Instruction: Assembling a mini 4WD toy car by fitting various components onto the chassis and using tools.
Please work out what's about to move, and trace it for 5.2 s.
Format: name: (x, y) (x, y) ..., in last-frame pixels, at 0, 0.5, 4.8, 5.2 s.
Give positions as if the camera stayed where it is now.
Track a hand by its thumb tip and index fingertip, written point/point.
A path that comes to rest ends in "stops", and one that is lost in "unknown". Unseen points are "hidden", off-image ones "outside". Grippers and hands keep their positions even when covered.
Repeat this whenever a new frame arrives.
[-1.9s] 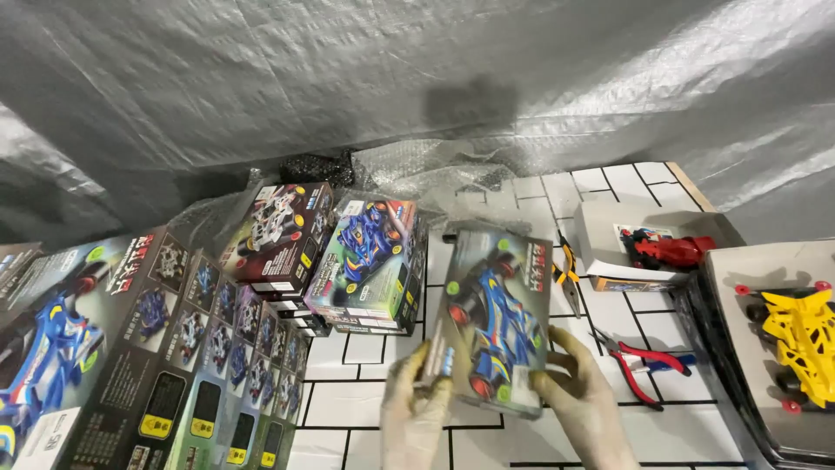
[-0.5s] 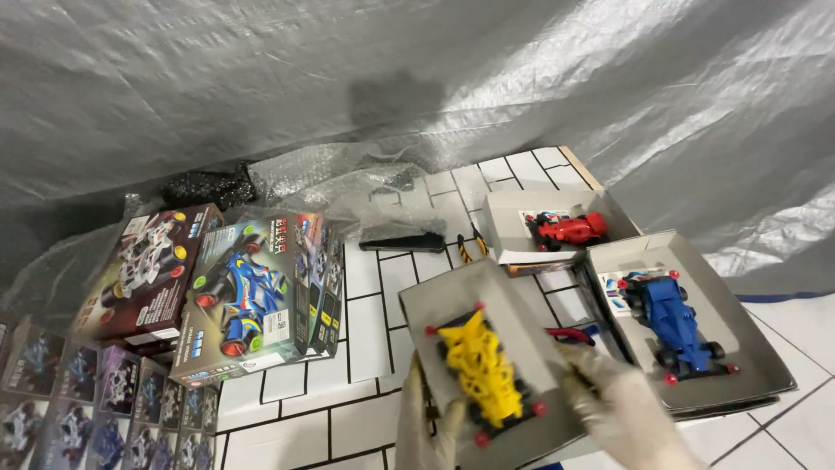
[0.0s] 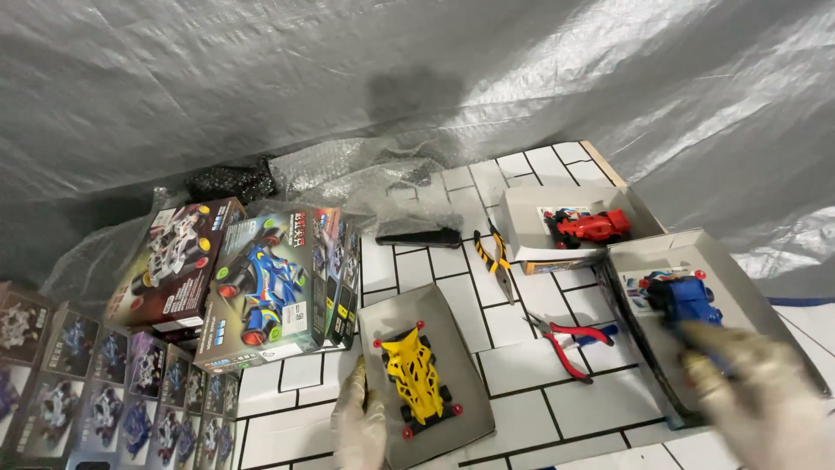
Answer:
gray cardboard tray of the yellow car: (424, 375) (435, 372) (446, 369) (446, 369)
yellow car body shell: (415, 376) (427, 372) (434, 373) (434, 373)
black car chassis with wheels: (420, 401) (434, 398) stops
cardboard tray with blue toy car: (698, 313) (661, 319) (632, 304) (632, 304)
left hand: (374, 397)/(362, 358) (390, 391)/(378, 353) unknown
right hand: (680, 354)/(680, 329) (741, 352)/(736, 327) (242, 423)/(243, 363) (484, 307)/(482, 310)

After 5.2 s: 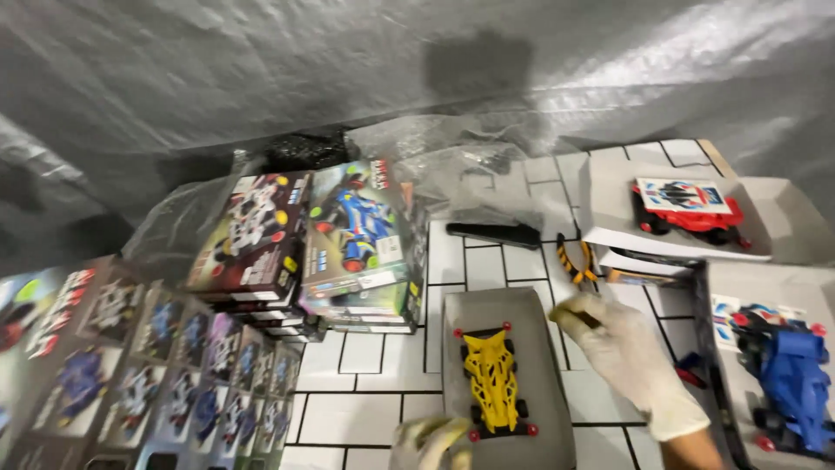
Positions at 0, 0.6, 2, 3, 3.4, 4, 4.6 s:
yellow car body shell: (492, 379) (498, 391) (504, 357) (508, 381) (497, 377) (494, 374) (497, 381)
black car chassis with wheels: (496, 406) (499, 411) (485, 358) (489, 383) (480, 373) (481, 377) (476, 380)
left hand: (463, 446)/(466, 423) (518, 367)/(485, 330) (490, 327)/(499, 292) (511, 344)/(507, 311) (493, 332)/(493, 301) (489, 323)/(491, 302) (482, 329)/(491, 313)
right hand: (558, 319)/(555, 321) (510, 337)/(516, 326) (515, 297)/(512, 309) (519, 321)/(509, 317) (507, 316)/(506, 321) (506, 322)/(506, 326) (512, 324)/(503, 318)

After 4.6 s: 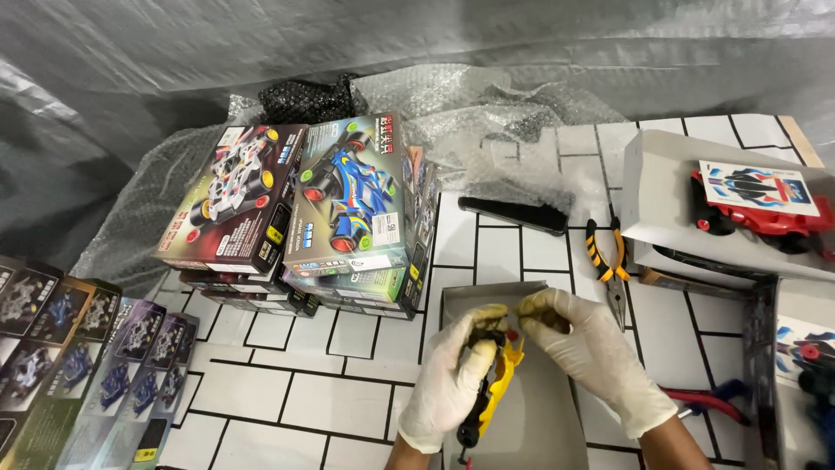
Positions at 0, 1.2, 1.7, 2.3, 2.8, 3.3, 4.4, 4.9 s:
yellow car body shell: (501, 380) (521, 373) (512, 376) (502, 380) stops
black car chassis with wheels: (478, 389) (496, 354) (476, 361) (448, 370) (448, 369) (425, 338) (481, 287) (477, 289)
left hand: (490, 337)/(503, 314) (511, 351)/(512, 321) unknown

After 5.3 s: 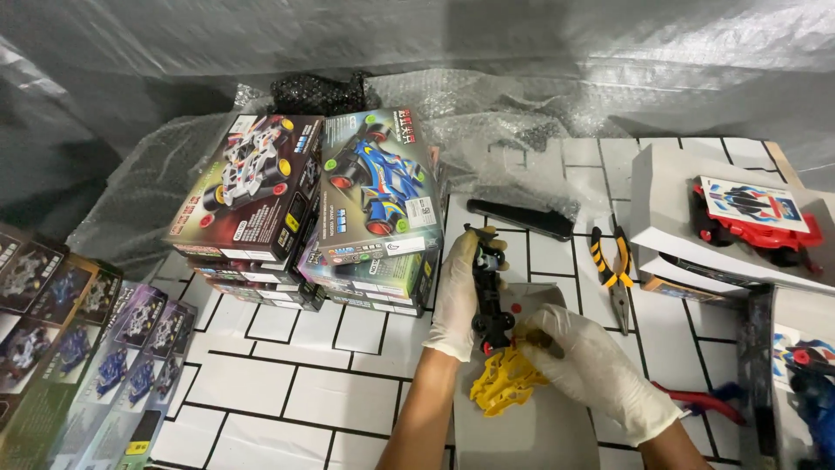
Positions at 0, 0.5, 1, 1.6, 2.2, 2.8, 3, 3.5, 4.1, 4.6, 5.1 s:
black car chassis with wheels: (489, 291) (495, 306) (495, 305) (491, 303) (491, 302) (507, 300) (511, 296) (522, 291) (548, 297) (547, 299) (534, 292)
small silver motor: hidden hidden hidden hidden hidden (509, 273) (514, 268) (525, 264) (557, 275) (557, 277) (538, 261)
left hand: (468, 233)/(492, 232) (489, 247)/(495, 242) (486, 247)/(495, 247) (477, 248)/(488, 236) (473, 247)/(488, 230) (477, 253)/(516, 228) (473, 250)/(517, 231) (514, 264)/(530, 278) (539, 284)/(544, 300) (540, 282)/(548, 302) (523, 268)/(537, 280)
right hand: (530, 346)/(517, 336) (508, 356)/(515, 367) (515, 371)/(513, 363) (525, 359)/(519, 344) (528, 345)/(525, 321) (528, 334)/(521, 309) (533, 331)/(529, 315) (542, 313)/(549, 283) (547, 318)/(543, 296) (546, 320)/(542, 297) (563, 304)/(555, 290)

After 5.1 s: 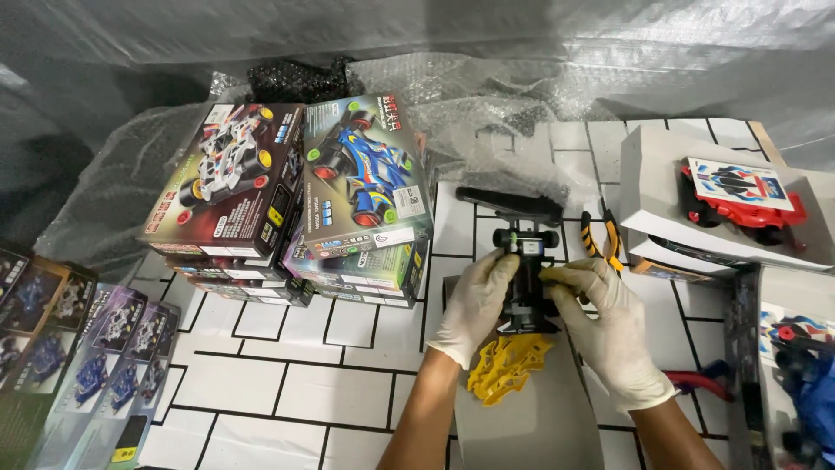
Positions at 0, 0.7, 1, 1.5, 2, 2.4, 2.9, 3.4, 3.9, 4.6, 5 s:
black car chassis with wheels: (526, 278) (528, 279) (551, 282) (548, 279) (519, 283) (517, 299) (520, 303) (511, 312) (511, 312) (511, 312) (510, 318)
small silver motor: (530, 247) (535, 259) hidden hidden hidden (545, 279) (534, 290) (536, 360) (538, 431) (512, 423) (489, 455)
left hand: (515, 254)/(528, 266) (523, 278)/(538, 258) (556, 302)/(564, 240) (545, 306)/(557, 243) (515, 271)/(514, 243) (524, 268)/(499, 240) (536, 300)/(532, 285) (527, 372)/(511, 352) (543, 445)/(521, 416) (518, 435)/(495, 410) (494, 359)/(466, 325)
right hand: (555, 289)/(547, 275) (556, 287)/(569, 277) (562, 282)/(568, 267) (574, 282)/(563, 264) (547, 287)/(538, 270) (564, 276)/(546, 265) (545, 300)/(535, 286) (536, 369)/(535, 364) (565, 437)/(549, 444) (604, 414)/(582, 394) (561, 363)/(541, 338)

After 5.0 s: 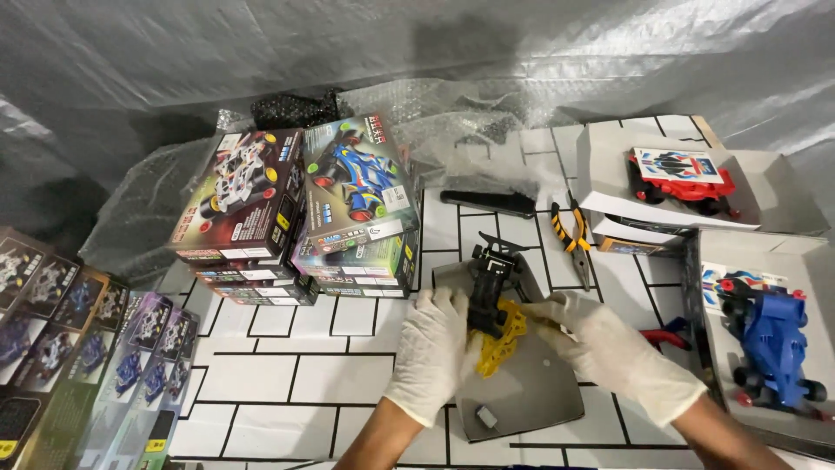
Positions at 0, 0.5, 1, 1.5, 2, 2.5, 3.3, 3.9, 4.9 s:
black car chassis with wheels: (489, 287) (488, 283) (491, 278) (491, 267) (496, 259) (509, 261) (507, 257) (513, 259) (503, 263)
left hand: (483, 332)/(456, 305) (479, 326)/(450, 299) (480, 316)/(454, 300) (486, 300)/(464, 282) (485, 302)/(481, 291) (486, 303)/(485, 300) stops
right hand: (540, 327)/(521, 308) (571, 334)/(518, 354) (512, 300)/(508, 309) (490, 312)/(487, 288) (494, 304)/(495, 278) (495, 303)/(496, 284) (495, 302)/(497, 280) (501, 298)/(507, 278) (503, 295)/(507, 288)

